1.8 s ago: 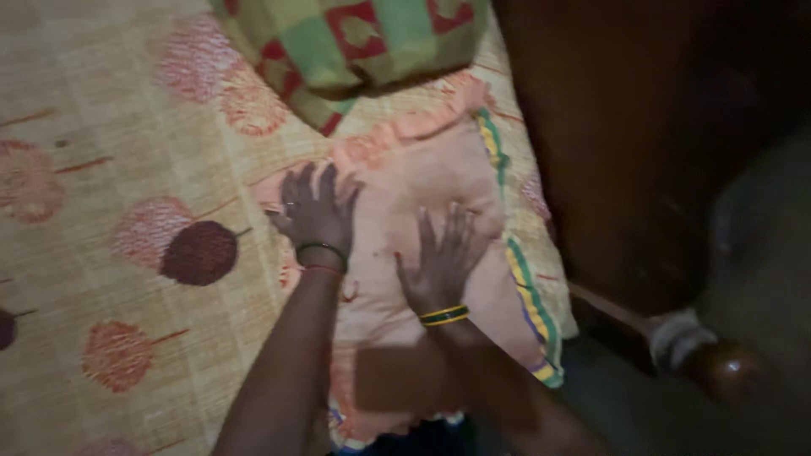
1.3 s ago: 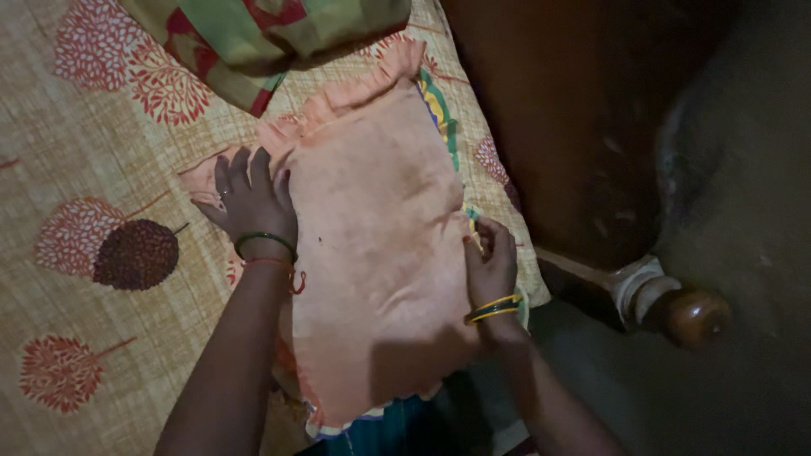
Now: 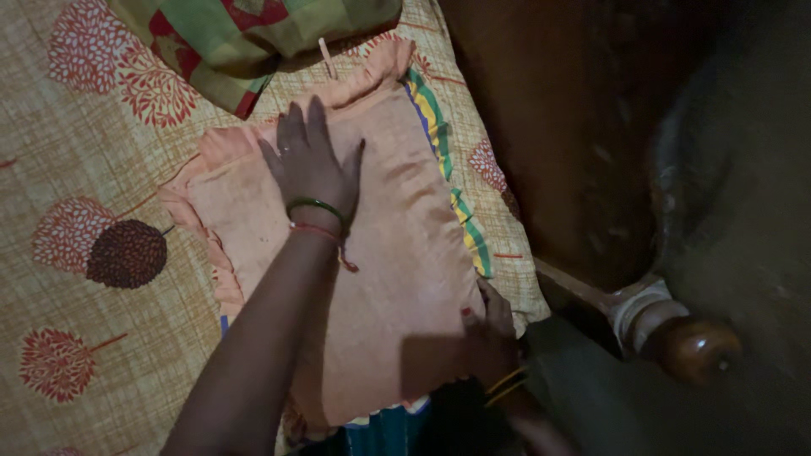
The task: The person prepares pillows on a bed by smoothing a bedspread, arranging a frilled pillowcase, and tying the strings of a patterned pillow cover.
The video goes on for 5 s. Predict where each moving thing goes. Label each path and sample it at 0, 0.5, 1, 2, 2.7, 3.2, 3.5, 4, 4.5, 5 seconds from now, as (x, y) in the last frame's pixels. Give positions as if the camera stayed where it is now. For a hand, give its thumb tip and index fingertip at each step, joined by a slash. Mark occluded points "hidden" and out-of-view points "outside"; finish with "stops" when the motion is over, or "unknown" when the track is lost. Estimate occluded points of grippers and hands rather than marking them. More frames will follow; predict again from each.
peach frilled pillow: (351, 247) (348, 253) (389, 211) (389, 202) (399, 203) (400, 209) (367, 225) (375, 217) (367, 210) (368, 209)
left hand: (363, 143)/(318, 99) (357, 138)/(321, 135) (414, 50)/(382, 57) (332, 355)/(306, 344) (374, 372)/(362, 377) (352, 369)/(347, 347) (258, 224)/(240, 227) (238, 187)/(242, 198) (209, 141)/(200, 151) (335, 260)/(301, 215)
right hand: (464, 308)/(480, 279) (449, 307)/(472, 284) (509, 267)/(517, 258) (482, 330)/(491, 316) (452, 338)/(460, 295) (444, 354)/(447, 296) (334, 209)/(356, 152) (306, 203)/(320, 146) (307, 203)/(323, 143) (310, 204)/(328, 148)

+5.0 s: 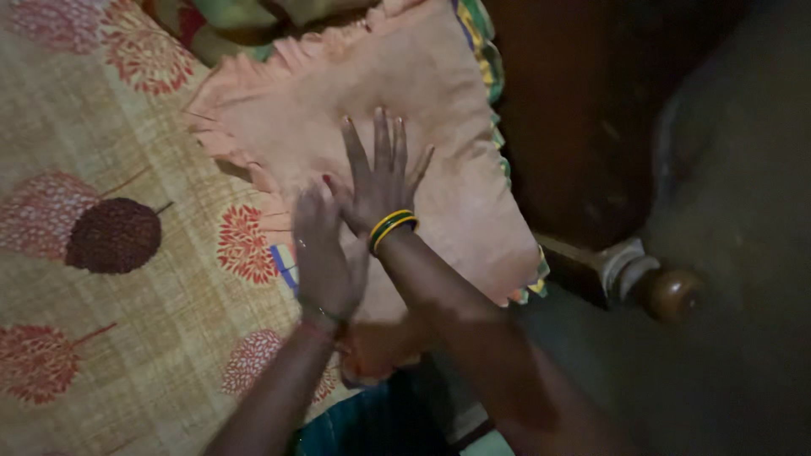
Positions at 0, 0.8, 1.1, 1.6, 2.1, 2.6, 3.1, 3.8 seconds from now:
peach frilled pillow: (383, 184) (382, 179) (384, 178) (391, 180) (405, 187) (401, 209) stops
left hand: (364, 232)/(333, 187) (354, 329)/(344, 327) (351, 332)/(347, 328) (356, 357)/(359, 338) (370, 357)/(360, 356) (339, 290)/(307, 254) (350, 179)/(317, 127) (311, 147)/(293, 120)
right hand: (327, 179)/(350, 121) (515, 240)/(514, 236) (518, 242)/(519, 231) (510, 250)/(536, 247) (511, 258)/(534, 246) (430, 219)/(457, 167) (339, 156)/(347, 93) (339, 152)/(346, 93)

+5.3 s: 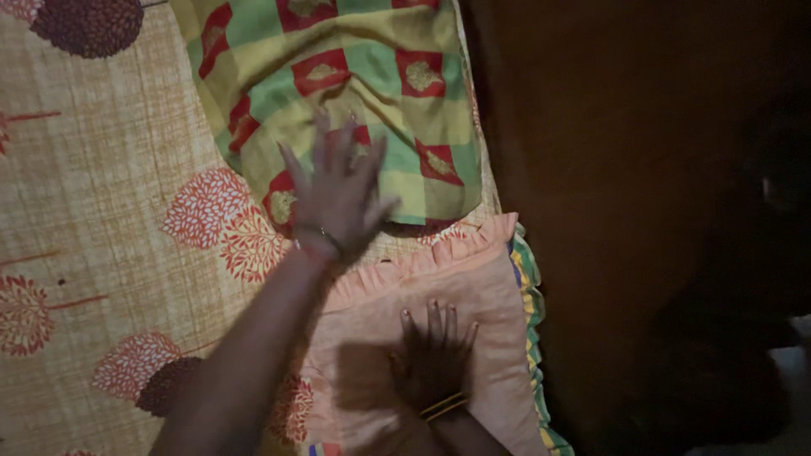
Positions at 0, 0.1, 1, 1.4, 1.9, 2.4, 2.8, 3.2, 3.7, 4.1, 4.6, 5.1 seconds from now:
green, yellow and red checked pillow with tie strings: (332, 70) (332, 70) (332, 70) (340, 90) (340, 79) (326, 73) (317, 65) (282, 156) outside outside outside outside
left hand: (397, 202)/(380, 142) (413, 235)/(406, 183) (426, 223)/(425, 212) (377, 272)/(348, 245) (291, 260)/(281, 249) (312, 241)/(280, 189) (265, 230)/(269, 192) outside/(109, 417) outside outside outside outside
right hand: (387, 351)/(410, 311) (390, 351)/(409, 311) (446, 224)/(472, 167) (457, 198)/(466, 171) (472, 211)/(475, 193) (443, 231)/(442, 217) (392, 233)/(412, 164) (418, 220)/(425, 171) outside outside outside outside

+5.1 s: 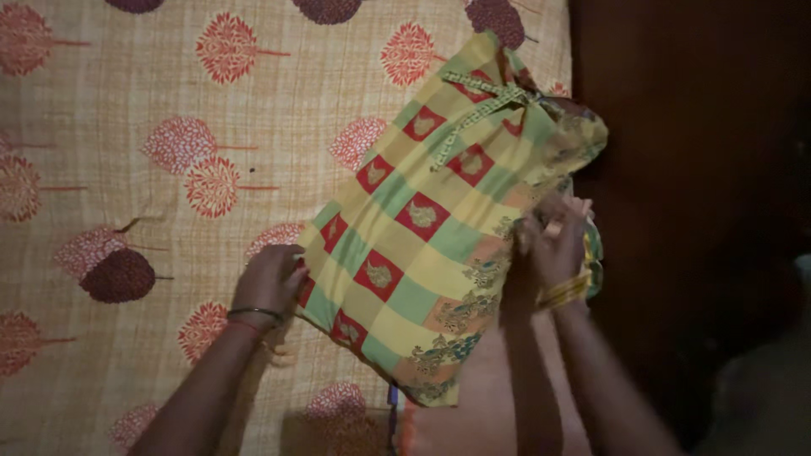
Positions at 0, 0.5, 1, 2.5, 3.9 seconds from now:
green, yellow and red checked pillow with tie strings: (437, 222) (443, 220) (448, 216) (352, 234) (290, 244)
left hand: (308, 271)/(304, 254) (310, 240)/(305, 238) (449, 212)/(450, 181) (212, 301)/(189, 293) (459, 231)/(449, 203)
right hand: (527, 219)/(553, 203) (490, 305)/(492, 293) (505, 212)/(517, 182) (547, 146)/(552, 137) (471, 272)/(487, 257)

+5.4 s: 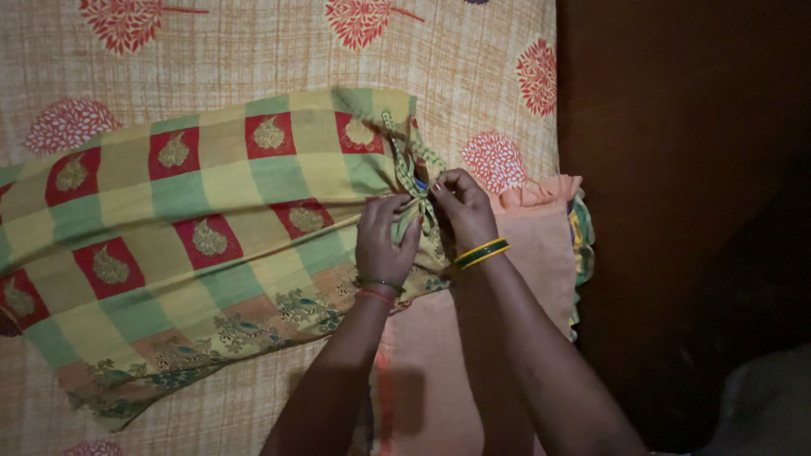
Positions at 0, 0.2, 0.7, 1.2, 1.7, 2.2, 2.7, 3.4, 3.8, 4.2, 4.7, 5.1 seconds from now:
green, yellow and red checked pillow with tie strings: (218, 247) (221, 249) (219, 249) (218, 244) (224, 240) (240, 236) (226, 239) (228, 240) (233, 238) (231, 237) (225, 237) (223, 233)
left hand: (417, 219)/(406, 199) (417, 216)/(410, 199) (419, 218)/(414, 198) (412, 199)/(399, 192) (481, 190)/(477, 179) (428, 246)/(408, 223) (414, 309)/(409, 294) (409, 177)/(403, 153) (386, 169)/(393, 146) (411, 186)/(427, 157) (357, 154)/(353, 145) (359, 154)/(350, 141)
right hand: (434, 188)/(436, 187) (436, 185)/(440, 183) (442, 139)/(445, 142) (467, 173)/(486, 155) (470, 221)/(478, 208) (476, 252)/(475, 242) (436, 233)/(446, 217) (417, 180)/(411, 168) (403, 165)/(399, 149) (434, 129)/(412, 137) (387, 134)/(387, 141) (424, 125)/(410, 130)

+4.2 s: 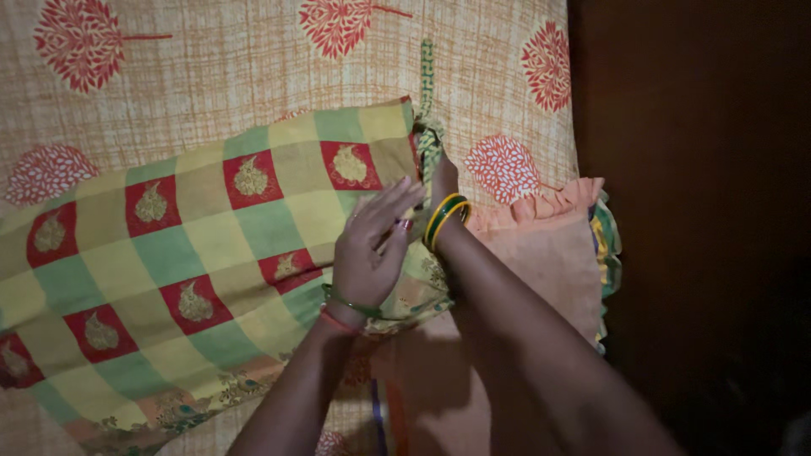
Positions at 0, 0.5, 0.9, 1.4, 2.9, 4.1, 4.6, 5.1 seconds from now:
left hand: (399, 220)/(414, 186) (340, 180)/(335, 172) (339, 185)/(328, 172) (449, 234)/(425, 193) (413, 180)/(412, 179) (392, 175)/(412, 184) (390, 179)/(405, 175) (455, 195)/(435, 165)
right hand: (429, 135)/(406, 145) (377, 147)/(380, 152) (418, 132)/(404, 138) (467, 202)/(464, 204) (493, 263)/(493, 271) (546, 173)/(552, 147) (652, 154)/(684, 132) (512, 119)/(519, 90)

